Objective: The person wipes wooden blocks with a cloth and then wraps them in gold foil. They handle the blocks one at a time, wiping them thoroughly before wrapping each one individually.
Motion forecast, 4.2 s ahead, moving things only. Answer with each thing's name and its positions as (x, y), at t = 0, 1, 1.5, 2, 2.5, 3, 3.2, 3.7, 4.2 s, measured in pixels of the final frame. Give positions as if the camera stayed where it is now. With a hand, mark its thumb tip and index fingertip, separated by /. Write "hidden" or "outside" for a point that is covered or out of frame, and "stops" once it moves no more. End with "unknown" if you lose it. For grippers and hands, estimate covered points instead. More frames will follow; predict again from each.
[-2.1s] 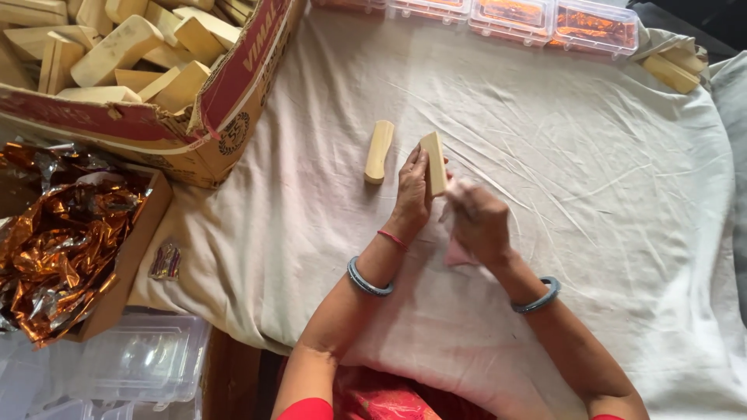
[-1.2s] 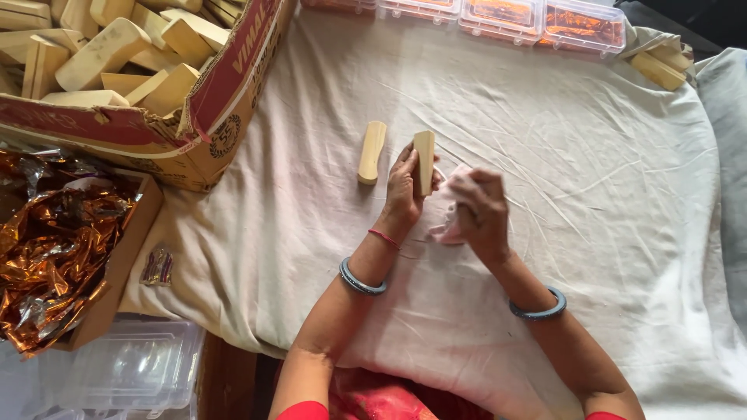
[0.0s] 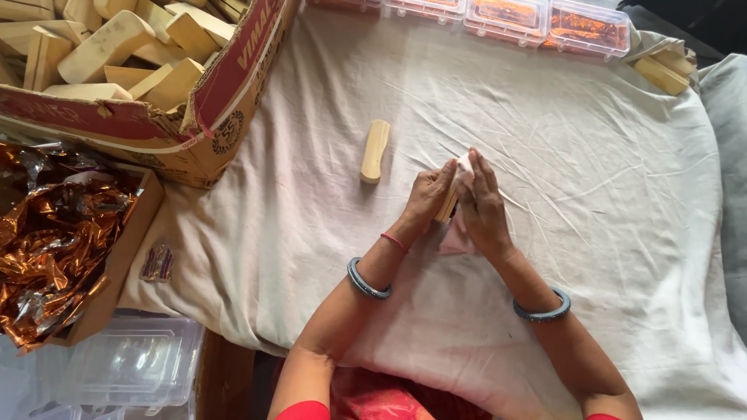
grooved wooden block: (451, 196) (465, 194) (456, 185) (432, 170) (436, 172) (475, 176) (478, 169) (470, 167) (445, 154)
pale pink cloth: (460, 216) (474, 200) (461, 225) (445, 198) (453, 220) (482, 213) (478, 210) (461, 222) (452, 204)
left hand: (452, 162)/(464, 186) (476, 199)/(475, 181) (473, 180)/(473, 175) (420, 153)/(418, 136) (428, 155)/(417, 146) (459, 170)/(472, 165) (462, 172)/(473, 158) (460, 174)/(464, 154) (439, 158)/(444, 148)
right hand: (463, 183)/(472, 154) (490, 186)/(481, 170) (482, 178)/(477, 163) (432, 218)/(430, 188) (442, 206)/(459, 179) (501, 171)/(506, 160) (492, 174)/(509, 149) (477, 184)/(483, 154) (455, 210)/(446, 204)

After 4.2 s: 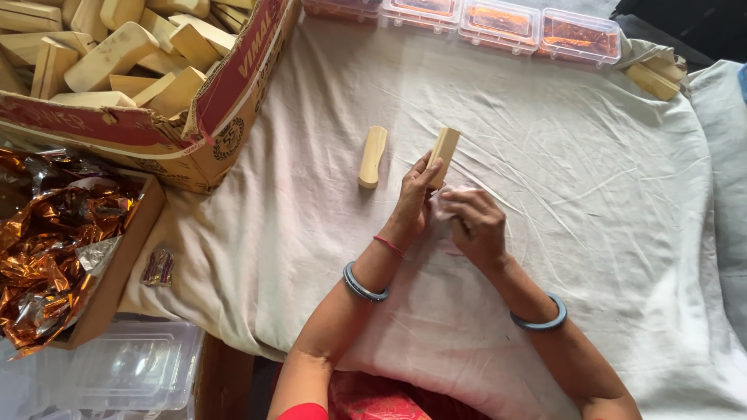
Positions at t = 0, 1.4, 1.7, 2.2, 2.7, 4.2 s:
grooved wooden block: (441, 157) (461, 194) (443, 158) (458, 179) (447, 166) (461, 199)
pale pink cloth: (448, 205) (466, 218) (444, 200) (465, 220) (450, 199) (475, 222)
left hand: (435, 161)/(441, 151) (458, 175)/(471, 189) (429, 160)/(448, 167) (448, 168)/(462, 176) (436, 157)/(452, 166) (464, 184)/(471, 185)
right hand: (451, 212)/(443, 206) (481, 188)/(471, 161) (453, 211)/(436, 197) (483, 187)/(471, 165) (451, 215)/(431, 211) (487, 179)/(476, 170)

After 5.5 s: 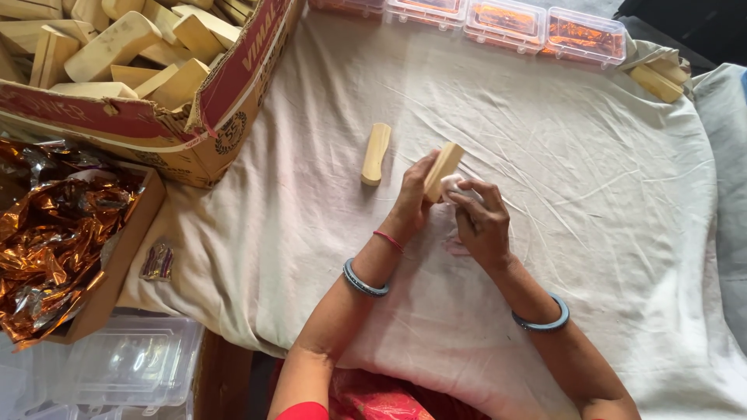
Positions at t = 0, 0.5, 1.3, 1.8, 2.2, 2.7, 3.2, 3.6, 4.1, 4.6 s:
grooved wooden block: (441, 171) (465, 178) (453, 183) (461, 196) (441, 173) (451, 176) (454, 188) (441, 176) (433, 176) (436, 180)
pale pink cloth: (455, 204) (469, 220) (458, 206) (473, 225) (451, 232) (449, 231) (469, 230) (452, 185) (457, 218) (584, 222)
left hand: (431, 154)/(446, 151) (459, 167)/(470, 185) (441, 160)/(464, 173) (459, 176)/(466, 184) (430, 158)/(447, 165) (442, 158)/(461, 168) (457, 170)/(470, 181) (433, 157)/(452, 159) (424, 153)/(435, 152) (436, 161)/(447, 157)
right hand: (460, 206)/(449, 194) (483, 181)/(482, 160) (458, 203)/(443, 187) (483, 183)/(480, 166) (450, 203)/(451, 180) (449, 205)/(440, 185) (474, 186)/(478, 158) (453, 209)/(448, 177) (454, 226)/(442, 218) (587, 195)/(589, 187)

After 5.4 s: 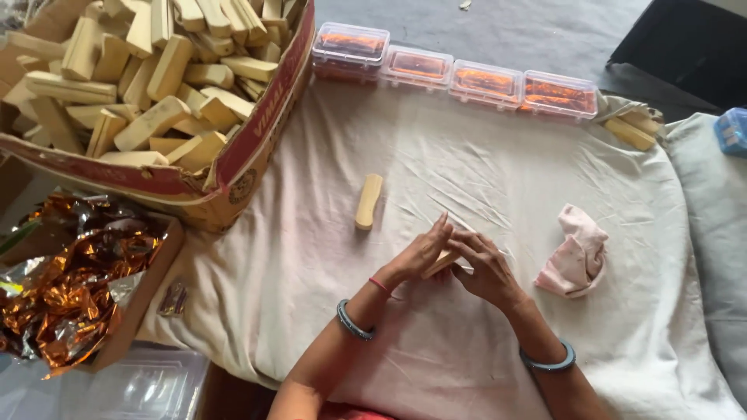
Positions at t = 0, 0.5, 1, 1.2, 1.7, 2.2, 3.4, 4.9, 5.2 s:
grooved wooden block: (441, 262) (465, 230) stops
left hand: (446, 222)/(452, 234) outside (377, 396)/(361, 414) outside outside (399, 389)/outside (395, 394)/outside unknown
right hand: (451, 266)/(444, 237) (465, 246)/(478, 224) (461, 245)/(474, 225) stops

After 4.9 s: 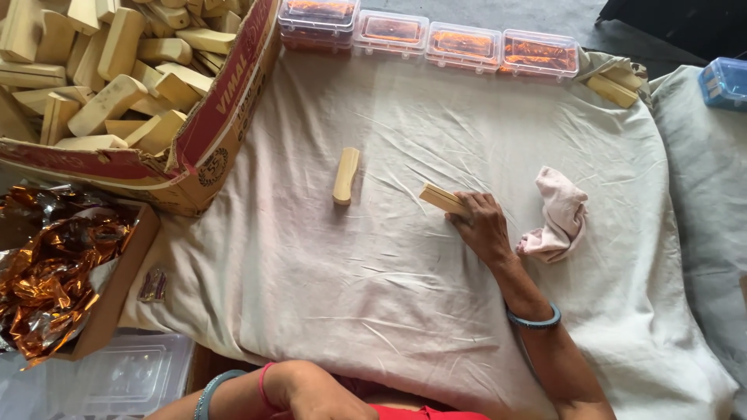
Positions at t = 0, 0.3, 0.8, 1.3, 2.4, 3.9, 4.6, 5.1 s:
grooved wooden block: (446, 201) (447, 202) (448, 202) (447, 201) (452, 201) (491, 178) (487, 174) (487, 174)
right hand: (445, 217)/(457, 194) (446, 218)/(458, 194) (448, 217)/(460, 194) (448, 218)/(459, 195) (451, 217)/(462, 193) (487, 189)/(501, 172) (395, 227)/(396, 208) (395, 224)/(396, 208)

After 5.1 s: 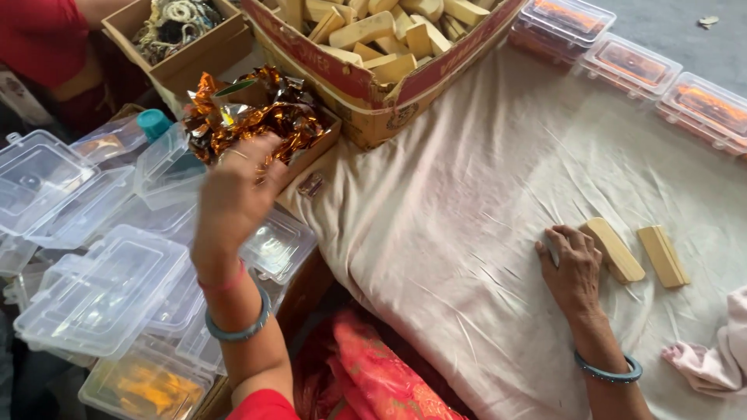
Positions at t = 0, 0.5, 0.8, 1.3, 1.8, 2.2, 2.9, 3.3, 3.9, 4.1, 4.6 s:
gold and silver foil sheet: hidden hidden hidden hidden (257, 120) (272, 116) (281, 100) (288, 112) (304, 147) (333, 152) (441, 212)
brown tape roll: (239, 92) (239, 92) (239, 92) (239, 92) (246, 98) (252, 97) (255, 102) (254, 103) (255, 100) (266, 99) (256, 100)
left hand: (281, 162)/(276, 138) (246, 131)/(193, 110) (270, 138)/(209, 106) (271, 142)/(211, 108) (274, 146)/(226, 87) (276, 144)/(230, 94) (278, 139)/(229, 94) (259, 140)/(230, 95) (264, 117)/(230, 100) (269, 127)/(237, 96) (244, 102)/(222, 87)
right hand: (538, 245)/(547, 231) (418, 196)/(416, 185) (299, 137)/(297, 128) (244, 121)/(241, 101) (272, 126)/(270, 118) (294, 124)/(295, 122) (315, 127)/(311, 102) (293, 153)/(282, 142) (320, 159)/(310, 145) (397, 171)/(378, 157) (499, 220)/(493, 216)

